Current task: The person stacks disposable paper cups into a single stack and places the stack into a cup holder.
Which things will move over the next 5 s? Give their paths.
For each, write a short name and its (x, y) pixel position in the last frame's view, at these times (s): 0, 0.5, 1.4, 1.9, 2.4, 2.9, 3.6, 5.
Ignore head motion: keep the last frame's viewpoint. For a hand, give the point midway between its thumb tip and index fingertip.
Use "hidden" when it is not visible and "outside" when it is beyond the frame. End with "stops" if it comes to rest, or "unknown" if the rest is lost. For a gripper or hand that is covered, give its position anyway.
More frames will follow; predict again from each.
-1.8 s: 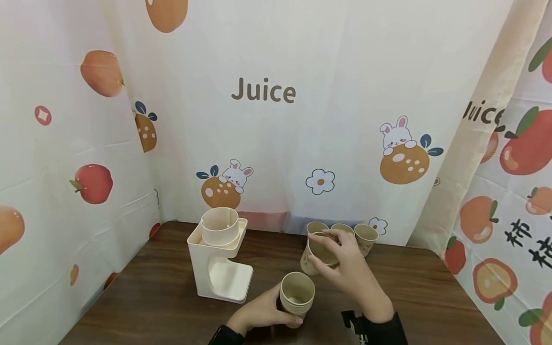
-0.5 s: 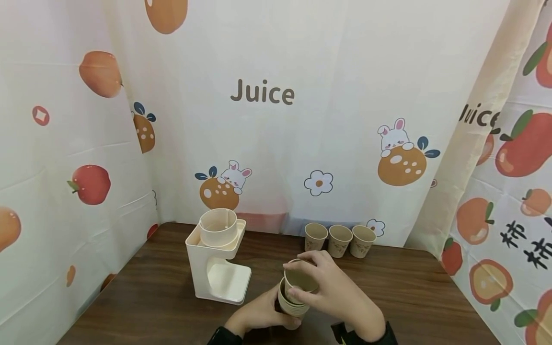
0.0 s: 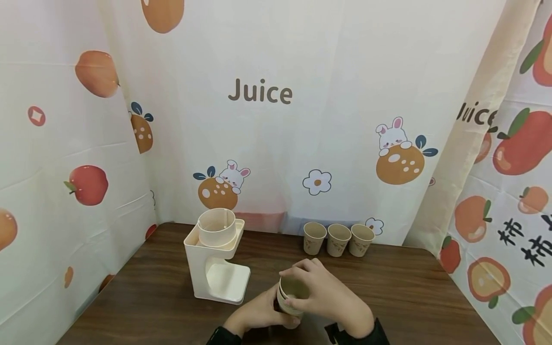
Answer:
stack of paper cups: (291, 308) (290, 304) (290, 303) (292, 300) stops
right hand: (283, 290) (283, 294) (282, 294) (284, 287) (298, 272) (299, 257) (308, 237) (303, 235)

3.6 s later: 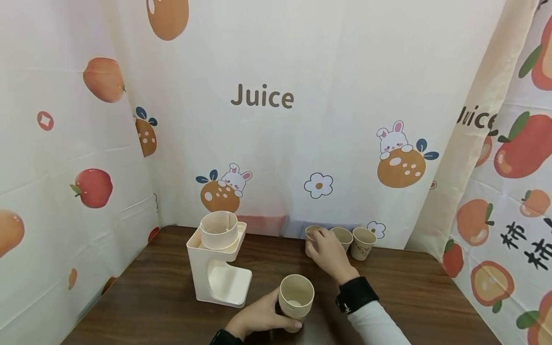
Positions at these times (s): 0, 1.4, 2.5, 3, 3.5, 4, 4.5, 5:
brown paper cup: (313, 241) (311, 246) (316, 268) (316, 272) (318, 274) (319, 270) (319, 259) (318, 262)
right hand: (309, 240) (305, 237) (307, 260) (308, 265) (308, 266) (310, 263) (315, 256) (312, 262)

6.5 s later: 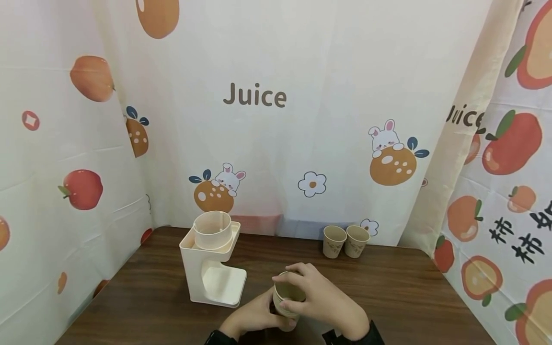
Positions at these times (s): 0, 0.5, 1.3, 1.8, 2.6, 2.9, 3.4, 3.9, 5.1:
brown paper cup: (333, 241) (333, 241) (333, 241) (333, 241) (333, 241) (332, 241) (330, 242) (329, 243) (323, 267)
right hand: (278, 295) (285, 284) (306, 268) (314, 261) (326, 242) (329, 236) (324, 234) (323, 234) (316, 261)

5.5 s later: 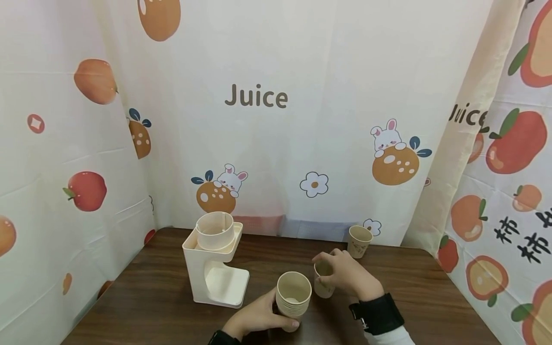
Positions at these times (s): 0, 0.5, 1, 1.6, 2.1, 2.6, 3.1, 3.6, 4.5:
brown paper cup: (324, 279) (323, 281) (323, 282) (323, 281) (322, 270) (322, 263) (316, 265) (301, 275) (295, 285)
right hand: (317, 275) (315, 277) (313, 274) (314, 272) (315, 261) (317, 258) (309, 266) (293, 276) (283, 288)

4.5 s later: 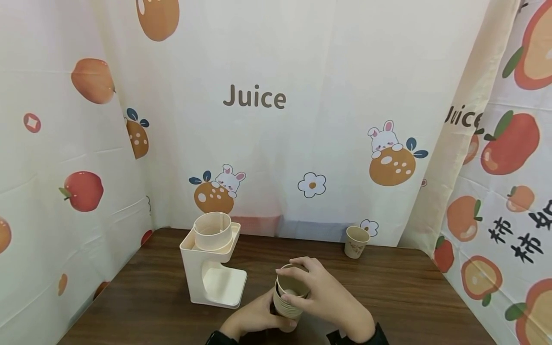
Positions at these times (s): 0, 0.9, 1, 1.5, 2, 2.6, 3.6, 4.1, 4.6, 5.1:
stack of paper cups: (288, 307) (288, 306) (288, 306) (290, 297) stops
right hand: (280, 288) (279, 294) (279, 294) (290, 285) (311, 272) (321, 265) (347, 241) (352, 233) stops

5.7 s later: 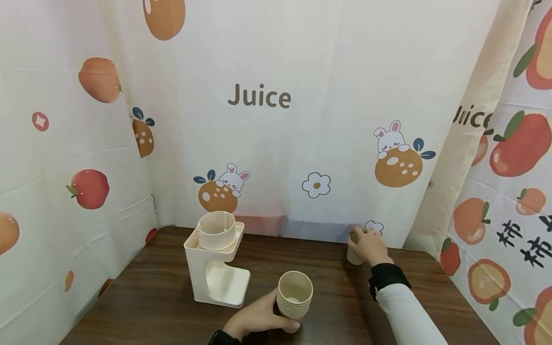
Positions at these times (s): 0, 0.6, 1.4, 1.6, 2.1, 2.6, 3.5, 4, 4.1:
brown paper cup: (355, 248) (353, 257) (338, 274) (335, 278) (329, 286) (328, 288) (325, 269) (323, 258) (322, 258)
right hand: (350, 238) (346, 247) (329, 264) (325, 269) (319, 276) (317, 281) (317, 263) (323, 256) (322, 258)

